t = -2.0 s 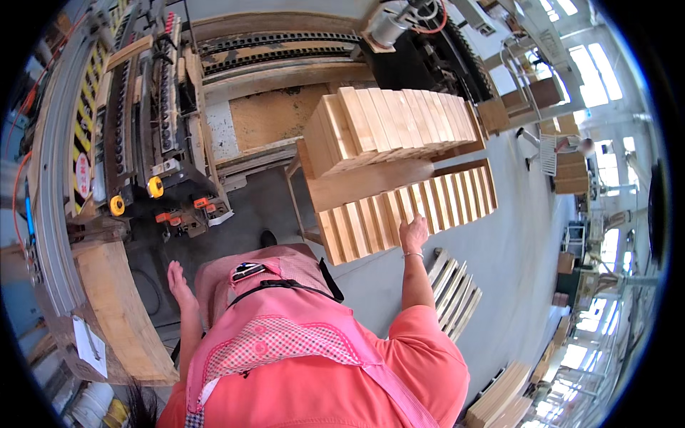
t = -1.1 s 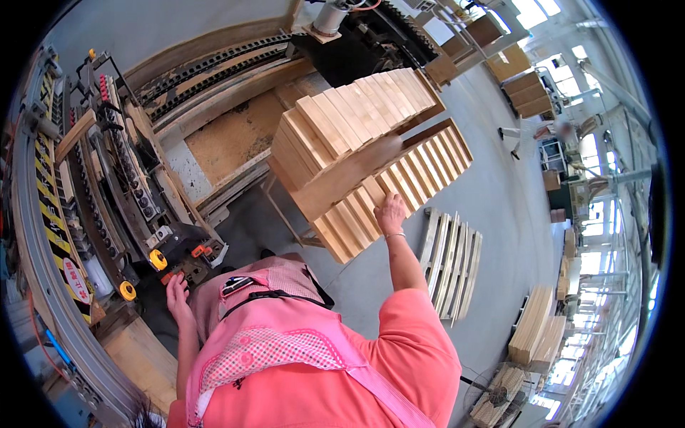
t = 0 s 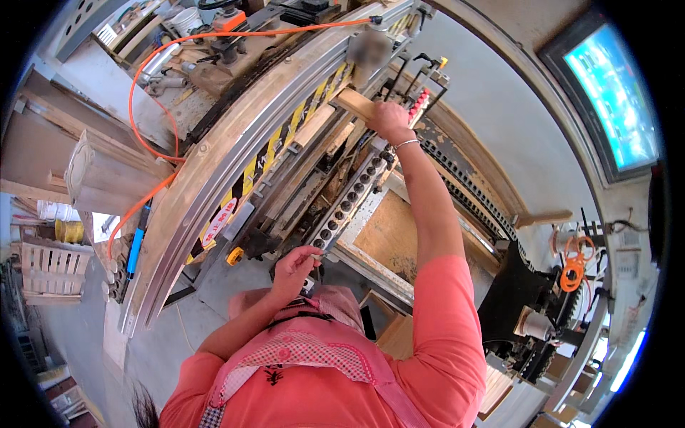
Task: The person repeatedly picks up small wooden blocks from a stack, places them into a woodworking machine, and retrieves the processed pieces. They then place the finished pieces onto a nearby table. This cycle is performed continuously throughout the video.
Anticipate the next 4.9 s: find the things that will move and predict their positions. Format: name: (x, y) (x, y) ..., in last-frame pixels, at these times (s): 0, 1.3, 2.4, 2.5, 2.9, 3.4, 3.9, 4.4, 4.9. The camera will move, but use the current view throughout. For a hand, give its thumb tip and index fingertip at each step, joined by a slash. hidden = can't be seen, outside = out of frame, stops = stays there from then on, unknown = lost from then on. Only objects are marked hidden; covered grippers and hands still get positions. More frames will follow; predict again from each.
small wooden block: (354, 108) (316, 235) (316, 231) (316, 231) (315, 230) (314, 227) (314, 228) (244, 288) (123, 333)
small wooden block: (361, 105) (363, 113) (358, 107) (359, 107) (356, 105) (356, 104) (355, 105) (359, 104) (368, 120)
left hand: (310, 259)/(317, 252) (327, 240)/(325, 227) (320, 241)/(318, 223) (320, 241)/(318, 223) (322, 241)/(320, 224) (321, 242)/(321, 225) (319, 238)/(324, 219) (261, 286)/(266, 278) (130, 327)/(131, 323)
right hand: (372, 122)/(379, 113) (375, 136)/(386, 123) (363, 123)/(378, 116) (363, 123)/(378, 117) (357, 119)/(372, 114) (356, 118)/(372, 111) (357, 117)/(372, 112) (357, 111)/(374, 110) (370, 154)/(381, 144)

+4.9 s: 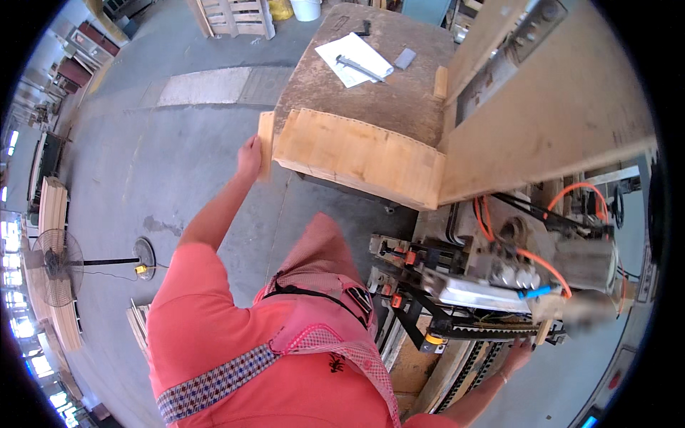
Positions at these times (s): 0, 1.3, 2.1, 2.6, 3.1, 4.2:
small wooden block: (264, 143) (315, 152) hidden hidden hidden hidden
small wooden block: (543, 332) (543, 332) (546, 309) stops
left hand: (261, 139)/(264, 137) (377, 237)/(380, 239) (463, 341)/(466, 342) stops
right hand: (521, 335)/(526, 336) (505, 371)/(506, 372) (535, 317)/(540, 318) (532, 318)/(536, 320) (533, 316)/(537, 318) (537, 314)/(540, 313)

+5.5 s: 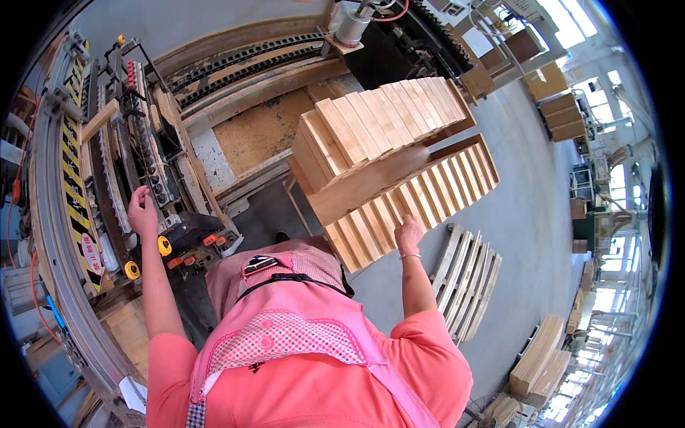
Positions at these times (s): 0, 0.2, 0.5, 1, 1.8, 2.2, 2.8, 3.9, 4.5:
small wooden block: (100, 121) (100, 121) (100, 121) (100, 121) (100, 121) (100, 121) (101, 125) (133, 203) (138, 202)
small wooden block: (411, 205) (411, 205) (408, 201) (405, 244) (232, 129) (103, 122) (106, 118) (103, 131) (101, 130)
left hand: (146, 195)/(145, 186) (146, 195)/(144, 186) (146, 194)/(143, 187) (155, 187)/(153, 179) (164, 193)/(165, 186) (168, 200)/(167, 193) (145, 188)/(135, 183) (145, 200)/(145, 196) (151, 202)/(149, 195)
right hand: (403, 225)/(405, 222) (413, 222)/(419, 214) (408, 217)/(418, 211) (403, 264)/(414, 258) (250, 145)/(248, 125) (118, 115)/(118, 107) (122, 116)/(121, 106) (114, 129)/(114, 117) (109, 127)/(114, 114)

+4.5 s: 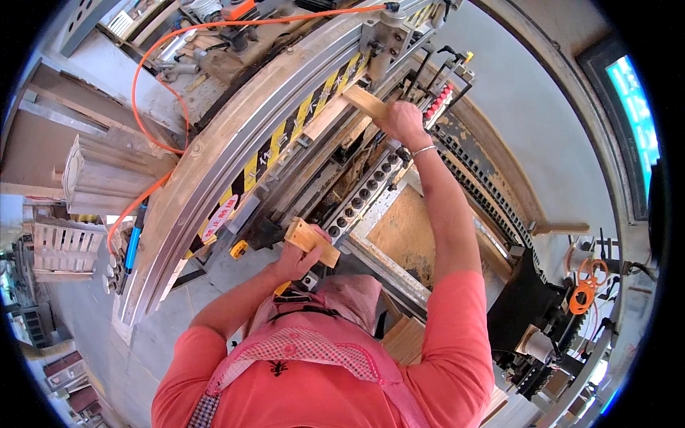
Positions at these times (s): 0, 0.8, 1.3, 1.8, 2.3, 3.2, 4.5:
left hand: (319, 248)/(325, 239) (320, 243)/(324, 236) (322, 242)/(326, 238) (323, 242)/(325, 235) (319, 243)/(325, 235) (326, 238)/(325, 233) (333, 241)/(330, 236)

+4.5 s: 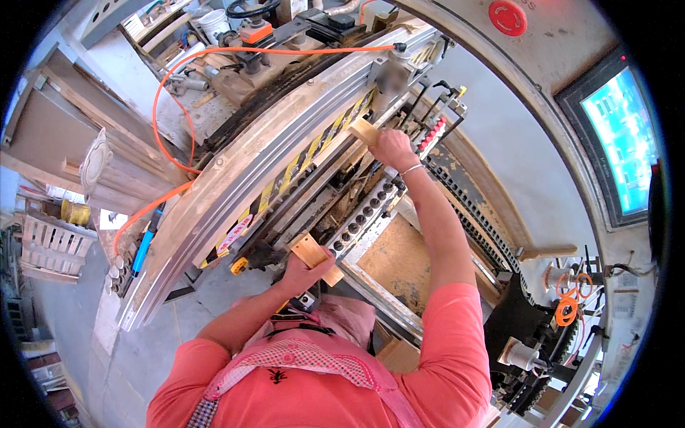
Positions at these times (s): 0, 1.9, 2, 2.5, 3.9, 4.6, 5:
small wooden block: (317, 259) (316, 257) (316, 257) (318, 258) (121, 303) stops
small wooden block: (367, 134) (369, 126) (369, 126) (370, 126) hidden (379, 142) (379, 142)
left hand: (331, 262)/(329, 257) (329, 263)/(327, 262) (328, 264)/(328, 262) (329, 265)/(329, 262) (134, 295)/(136, 295) (132, 277)/(127, 276) (192, 290)/(191, 277)
right hand: (369, 148)/(384, 144) (375, 138)/(386, 136) (374, 138)/(386, 135) (379, 136)/(383, 134) (387, 250)/(394, 245) (356, 355)/(367, 349) (366, 417)/(371, 417)

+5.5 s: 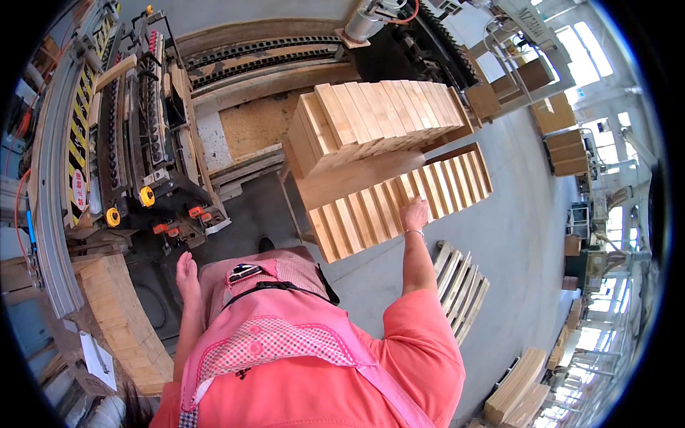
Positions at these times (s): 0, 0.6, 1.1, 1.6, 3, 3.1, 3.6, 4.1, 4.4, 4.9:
small wooden block: (116, 72) (116, 72) (116, 72) (116, 72) (144, 151) stops
small wooden block: (407, 192) (405, 176) (177, 73) (107, 76) stops
left hand: (192, 263)/(187, 254) (184, 225)/(180, 215) (162, 166)/(162, 156) (150, 160)/(153, 154) (147, 144)/(142, 140) (147, 145)/(142, 141) (144, 146)/(139, 142) (144, 145)/(137, 142) (142, 144)/(137, 140) (139, 148)/(138, 142)
right hand: (408, 208)/(415, 202) (402, 193)/(414, 187) (214, 85)/(211, 68) (125, 76)/(127, 69) (127, 83)/(129, 71) (126, 83)/(129, 70) (121, 83)/(128, 71) stops

